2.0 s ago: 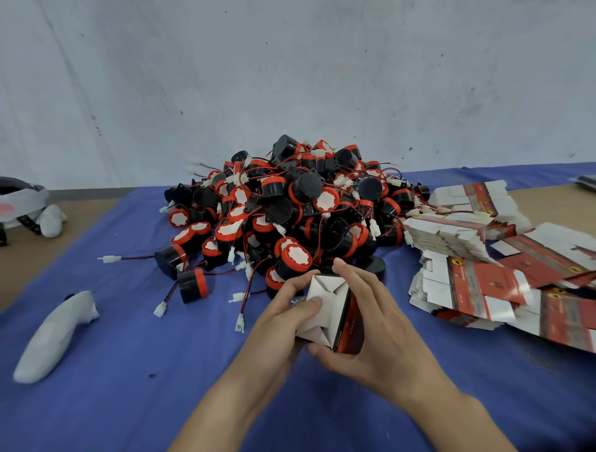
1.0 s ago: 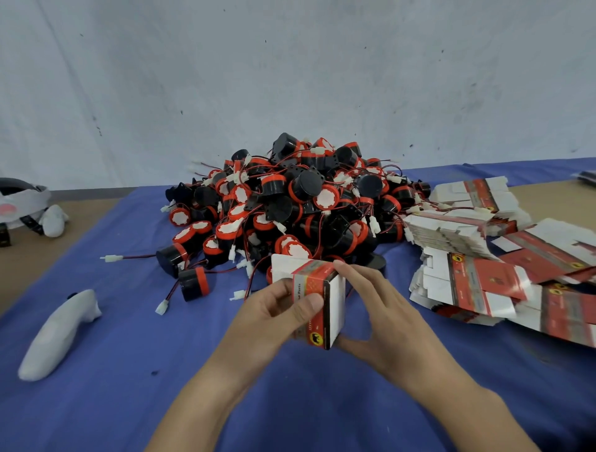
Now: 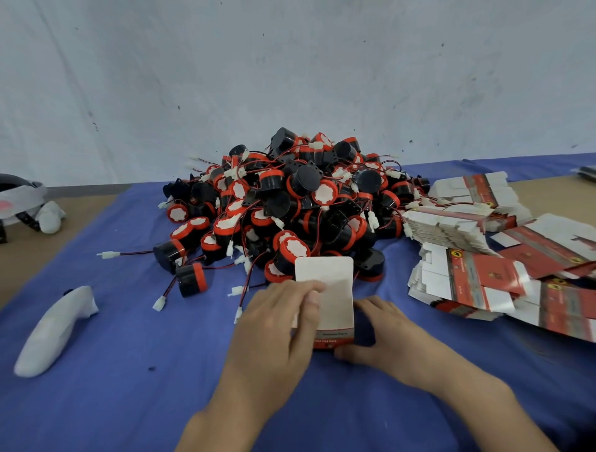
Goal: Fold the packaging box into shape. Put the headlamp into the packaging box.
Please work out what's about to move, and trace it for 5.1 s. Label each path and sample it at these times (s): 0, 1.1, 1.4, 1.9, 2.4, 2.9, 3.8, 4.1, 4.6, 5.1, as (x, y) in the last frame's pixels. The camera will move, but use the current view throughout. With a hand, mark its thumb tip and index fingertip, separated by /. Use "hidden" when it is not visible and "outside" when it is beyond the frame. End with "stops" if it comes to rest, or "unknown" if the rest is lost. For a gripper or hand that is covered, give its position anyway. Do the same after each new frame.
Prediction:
black and red round headlamp: (292, 253) (290, 244) (190, 197) (155, 242) (273, 203) (355, 261) (331, 281) (329, 277) (332, 254) (318, 241)
left hand: (312, 296)/(325, 289) (283, 231)/(281, 244) (177, 191)/(174, 195) (152, 225)/(167, 224) (273, 215)/(249, 186) (350, 266)/(343, 233) (321, 249)/(332, 239) (306, 244)/(323, 238) (314, 246)/(328, 227) (297, 243)/(305, 226)
right hand: (334, 352)/(333, 302) (348, 323)/(360, 258) (353, 310)/(362, 252) (366, 279)/(360, 242) (374, 252)/(358, 222) (354, 257)/(349, 239) (321, 290)/(322, 237) (323, 283)/(331, 229) (339, 258)/(351, 218) (387, 242)/(376, 210)

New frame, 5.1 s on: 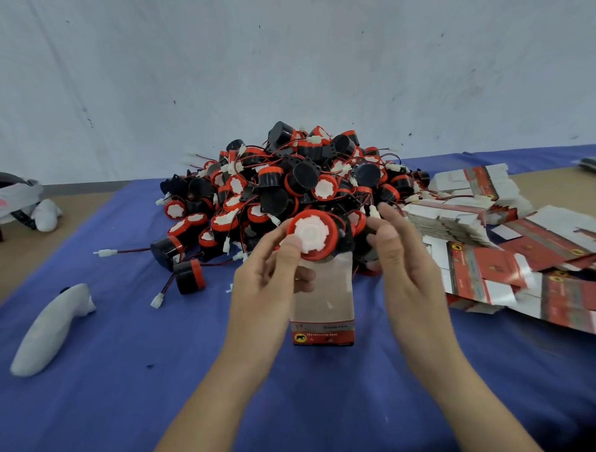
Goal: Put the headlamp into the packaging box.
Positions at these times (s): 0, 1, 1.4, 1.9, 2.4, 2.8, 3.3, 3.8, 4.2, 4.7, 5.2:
red and white packaging box: (323, 312) (310, 298) (322, 301) (320, 304) (322, 305) (322, 306) (320, 307) (319, 307) stops
black and red round headlamp: (316, 235) (313, 305) (319, 304) (319, 307) (320, 308) (321, 306) (317, 308) stops
left hand: (295, 237)/(303, 220) (298, 297)/(293, 294) (299, 300)/(306, 290) (292, 306)/(298, 280) (274, 333)/(301, 304) (267, 336)/(305, 316) (290, 315)/(302, 304) (281, 294)/(289, 301) (288, 312)/(296, 299) (272, 334)/(288, 320) (277, 341)/(299, 308)
right hand: (387, 234)/(375, 203) (308, 334)/(321, 283) (324, 302)/(324, 281) (331, 303)/(327, 286) (333, 305)/(323, 290) (335, 305)/(325, 296) (327, 296)/(323, 281) (324, 297)/(327, 279) (326, 301)/(325, 293) (340, 293)/(328, 299) (340, 295)/(324, 295)

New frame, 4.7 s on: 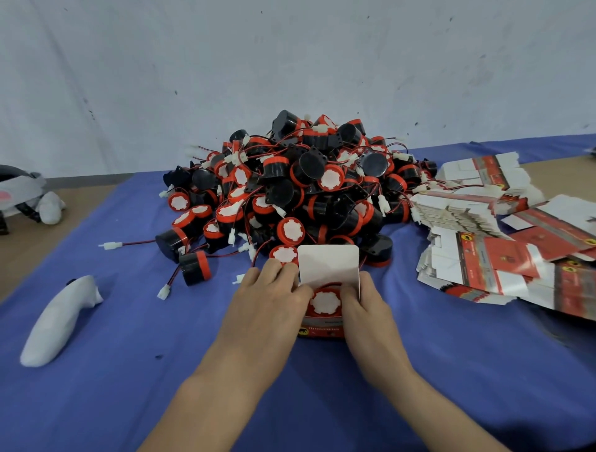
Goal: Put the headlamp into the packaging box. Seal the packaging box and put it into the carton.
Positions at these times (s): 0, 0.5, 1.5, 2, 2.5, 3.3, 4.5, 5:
red and white packaging box: (327, 300) (327, 301) (331, 303) (327, 302) (330, 305) (330, 319) (330, 325) (329, 323)
left hand: (280, 325)/(296, 311) (285, 332)/(307, 299) (309, 311)/(316, 295) (280, 278)/(297, 261) (296, 292)/(306, 289) (298, 301)/(322, 297) (317, 316)/(330, 292) (314, 324)/(326, 316)
right hand: (349, 284)/(337, 290) (349, 286)/(332, 286) (352, 293)/(333, 288) (341, 276)/(334, 285) (356, 281)/(340, 273) (343, 331)/(334, 292) (346, 314)/(324, 297) (343, 338)/(321, 300)

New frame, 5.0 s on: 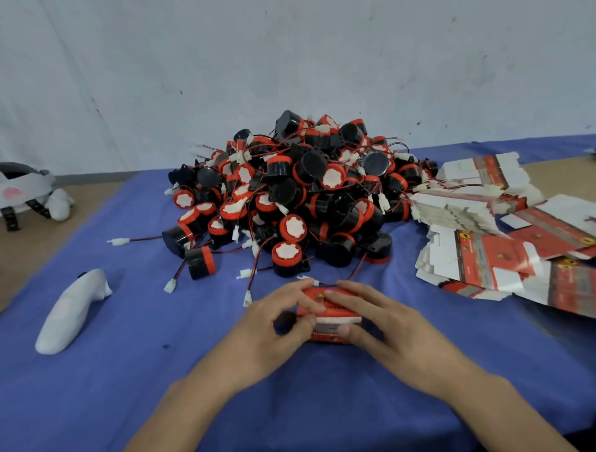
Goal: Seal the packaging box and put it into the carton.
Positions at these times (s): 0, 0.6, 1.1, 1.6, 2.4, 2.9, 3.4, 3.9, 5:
red and white packaging box: (329, 316) (329, 317) (327, 313) (326, 312) (324, 289) (322, 291) (323, 289) (327, 291) (317, 277)
left hand: (315, 317)/(326, 309) (322, 330)/(323, 324) (319, 327)/(313, 318) (323, 329)/(314, 310) (314, 259)/(324, 268) (302, 249)/(315, 274) (302, 248)/(323, 270) (326, 257)/(327, 273) (293, 251)/(308, 243)
right hand: (342, 329)/(321, 293) (343, 331)/(324, 298) (339, 323)/(338, 322) (340, 315)/(339, 315) (334, 263)/(324, 269) (332, 256)/(322, 273) (348, 254)/(328, 275) (336, 258)/(329, 276) (312, 276)/(315, 245)

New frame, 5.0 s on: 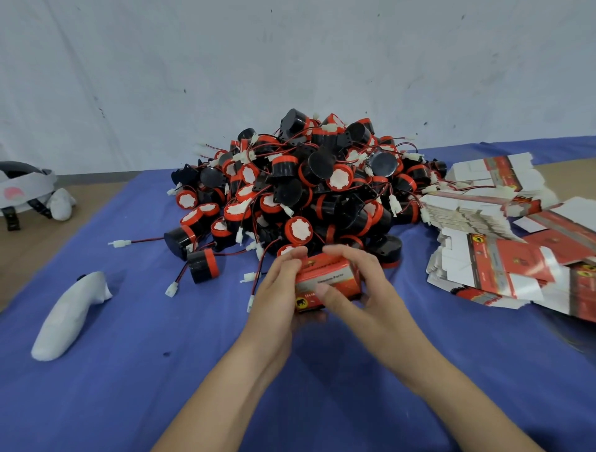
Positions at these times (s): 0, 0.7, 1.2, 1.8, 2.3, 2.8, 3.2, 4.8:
red and white packaging box: (326, 282) (337, 283) (342, 285) (336, 288) (335, 294) (337, 298) (344, 291) hidden
left hand: (300, 255)/(316, 246) (336, 263)/(339, 266) (326, 260)/(329, 246) (307, 262)/(328, 258) (335, 269)/(338, 265) (310, 264)/(334, 268) (324, 268)/(334, 258) unknown
right hand: (321, 282)/(325, 249) (361, 256)/(343, 272) (368, 275)/(353, 260) (365, 264)/(345, 263) (342, 270)/(332, 275) (369, 266)/(338, 272) (369, 277)/(354, 254) unknown

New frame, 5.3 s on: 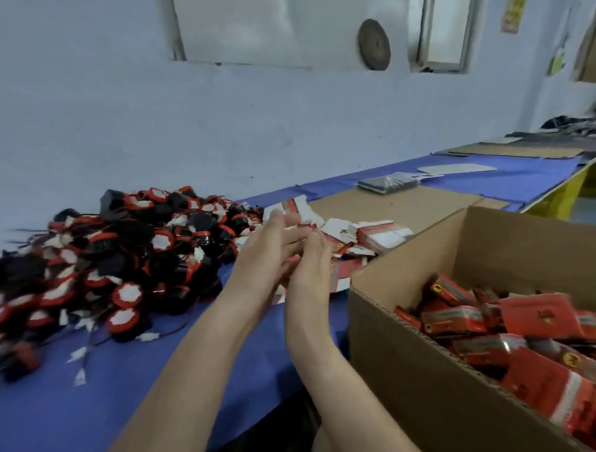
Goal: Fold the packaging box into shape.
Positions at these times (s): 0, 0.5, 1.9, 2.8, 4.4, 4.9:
red and white flat box blank: (273, 275) (273, 275) (256, 258) (145, 326) (152, 329) (185, 325)
left hand: (278, 210)/(303, 219) (107, 328)/(132, 329) (100, 325)/(129, 323) (134, 316)/(130, 298) (131, 319)/(131, 288) (149, 314)/(173, 315)

